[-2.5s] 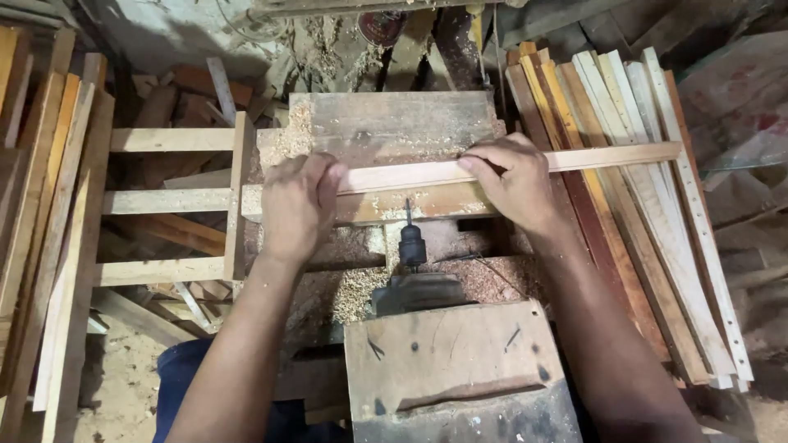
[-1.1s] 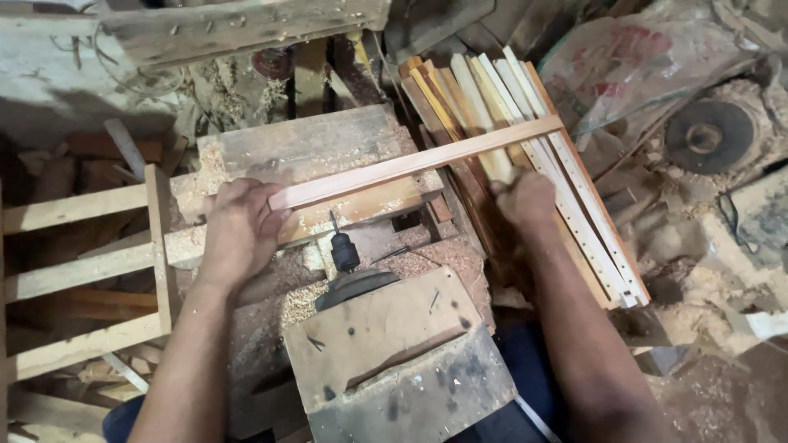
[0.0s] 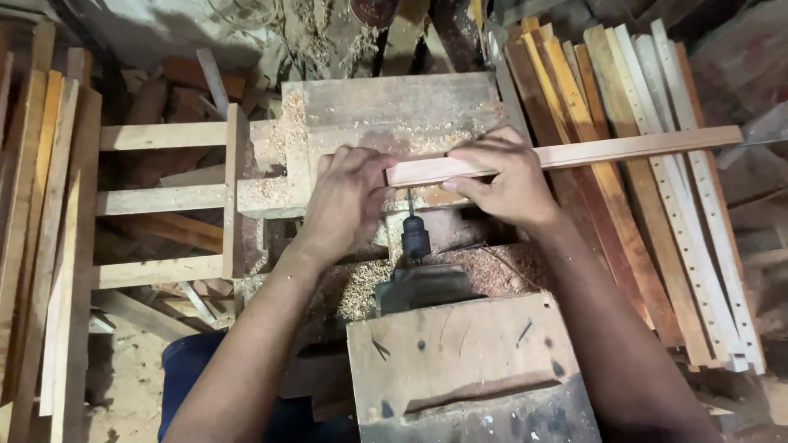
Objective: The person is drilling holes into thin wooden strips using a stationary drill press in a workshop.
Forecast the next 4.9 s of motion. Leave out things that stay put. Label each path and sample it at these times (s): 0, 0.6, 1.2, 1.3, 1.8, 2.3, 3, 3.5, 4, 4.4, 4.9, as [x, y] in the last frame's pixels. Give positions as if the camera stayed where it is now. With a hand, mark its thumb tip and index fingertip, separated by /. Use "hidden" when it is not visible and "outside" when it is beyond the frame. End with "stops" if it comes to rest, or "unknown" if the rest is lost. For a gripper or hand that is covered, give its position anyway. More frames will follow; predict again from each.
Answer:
pale pinkish wooden strip: [564, 155] [567, 163] [567, 166] [568, 166] [547, 162] [548, 164] [530, 159] [530, 161] [530, 163] [524, 162] [475, 164]
left hand: [390, 194]/[397, 168] [393, 192]/[396, 172] [392, 197]/[398, 176] [393, 198]/[398, 176] [382, 200]/[382, 176] [381, 201]/[382, 178] [367, 205]/[362, 178] [364, 206]/[362, 179] [366, 205]/[366, 185] [356, 210]/[361, 178] [342, 206]/[341, 175]
right hand: [447, 185]/[451, 158] [448, 187]/[454, 162] [449, 192]/[454, 165] [451, 193]/[454, 167] [433, 189]/[436, 162] [433, 191]/[435, 165] [452, 188]/[459, 156] [450, 187]/[459, 159] [451, 190]/[461, 164] [447, 187]/[456, 158] [470, 183]/[477, 148]

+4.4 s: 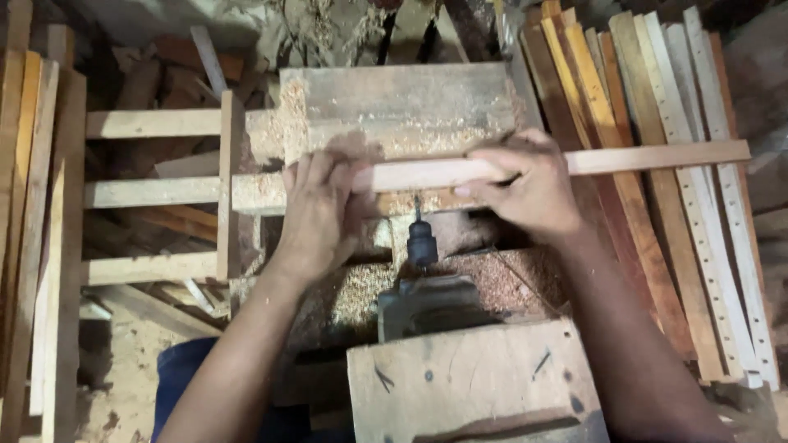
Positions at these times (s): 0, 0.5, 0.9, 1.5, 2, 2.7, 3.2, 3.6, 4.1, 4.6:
pale pinkish wooden strip: [542, 165] [487, 165] [457, 169] [454, 174] [443, 169] [429, 175] [418, 165] [409, 175] [408, 177] [386, 177]
left hand: [357, 210]/[363, 177] [342, 205]/[342, 172] [381, 196]/[377, 164] [377, 201]/[370, 177] [379, 214]/[373, 168] [379, 199]/[371, 169] [352, 211]/[348, 171] [373, 203]/[374, 167] [373, 205]/[365, 178] [373, 200]/[365, 172]
right hand: [455, 189]/[467, 157] [480, 184]/[489, 147] [466, 184]/[475, 156] [466, 187]/[477, 162] [451, 185]/[463, 157] [442, 188]/[454, 163] [455, 186]/[465, 151] [453, 186]/[465, 160] stops

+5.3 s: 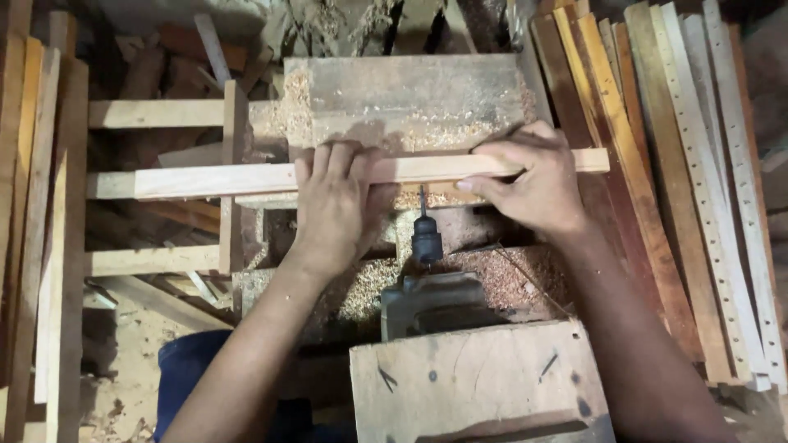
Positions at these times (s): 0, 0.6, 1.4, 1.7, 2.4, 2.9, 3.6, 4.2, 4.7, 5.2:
pale pinkish wooden strip: [372, 171] [370, 177] [341, 171] [339, 173] [347, 172] [345, 172] [350, 176] [345, 184] [259, 172] [240, 180]
left hand: [385, 198]/[380, 162] [386, 195]/[376, 172] [327, 164]/[331, 134] [162, 125]/[228, 100] [355, 207]/[346, 129] [350, 209]/[334, 147] [394, 190]/[384, 165] [394, 197]/[381, 174] [386, 191]/[385, 160] [399, 193]/[393, 165]

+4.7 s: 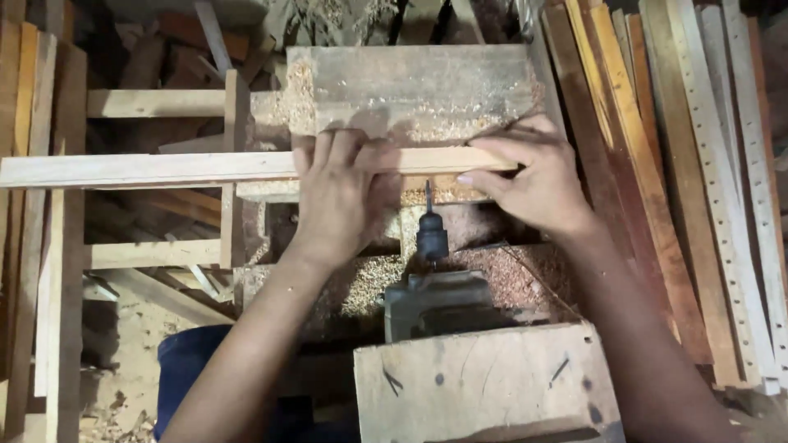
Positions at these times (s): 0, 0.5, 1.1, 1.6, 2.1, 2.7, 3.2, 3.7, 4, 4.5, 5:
pale pinkish wooden strip: [259, 166] [239, 174] [243, 179] [224, 172] [228, 178] [204, 176] [211, 178] [205, 185] [209, 166] [393, 149] [726, 153]
left hand: [388, 186]/[387, 154] [401, 188]/[396, 159] [398, 189]/[389, 164] [401, 186]/[396, 154] [396, 187]/[387, 163] [392, 186]/[390, 155] [391, 188]/[387, 162] [389, 193]/[384, 173] [335, 181]/[332, 150] [437, 185]/[450, 152] [667, 255]/[685, 210]
right hand: [466, 177]/[475, 146] [462, 181]/[464, 152] [460, 183]/[462, 153] [457, 181]/[458, 148] [456, 181]/[458, 153] [446, 180]/[444, 151] [446, 178]/[443, 151] [449, 188]/[444, 163] [469, 162]/[468, 132] [553, 225]/[558, 182] [687, 268]/[696, 261]

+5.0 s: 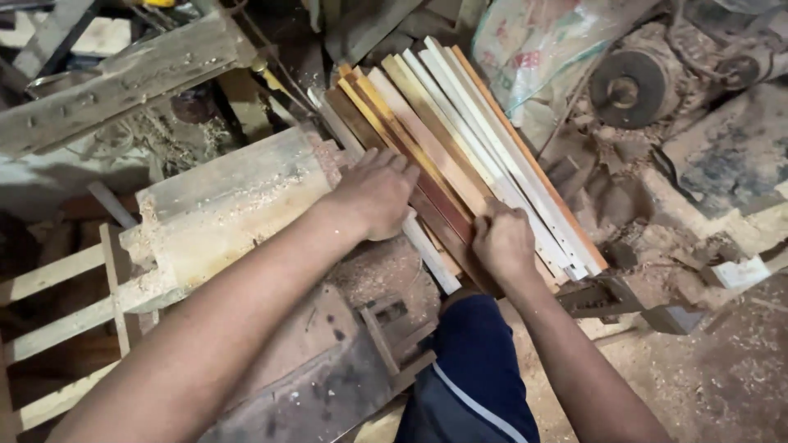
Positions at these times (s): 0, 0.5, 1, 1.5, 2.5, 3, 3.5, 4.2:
pale pinkish wooden strip: [428, 141] [444, 148] [444, 148] [444, 148] hidden hidden hidden hidden
bundle of whitish drilled strips: [492, 160] [481, 134] [498, 158] [496, 170] outside outside stops
bundle of yellow and reddish-brown strips: [412, 166] [412, 166] [412, 166] [412, 166] [412, 166] [412, 166] [430, 177] [448, 175]
left hand: [406, 219]/[407, 187] [543, 208]/[515, 216] [559, 192]/[509, 224] [580, 192]/[510, 214] outside [650, 182]/[634, 173] [484, 219]/[454, 247] [532, 198]/[493, 228]
right hand: [477, 219]/[488, 212] [528, 204]/[559, 194] [537, 208]/[553, 199] [526, 255]/[519, 210] outside outside [492, 227]/[525, 229] [506, 211]/[495, 237]

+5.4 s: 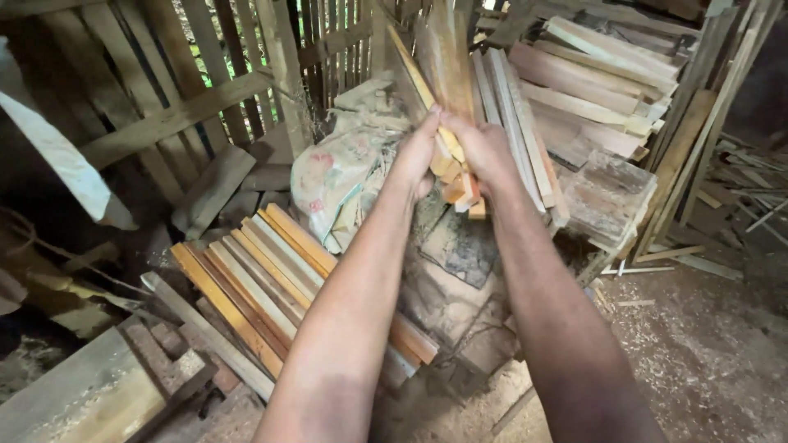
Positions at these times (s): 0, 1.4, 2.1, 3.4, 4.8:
left hand: [439, 103]/[460, 122] outside outside outside unknown
right hand: [439, 117]/[452, 133] outside outside outside outside

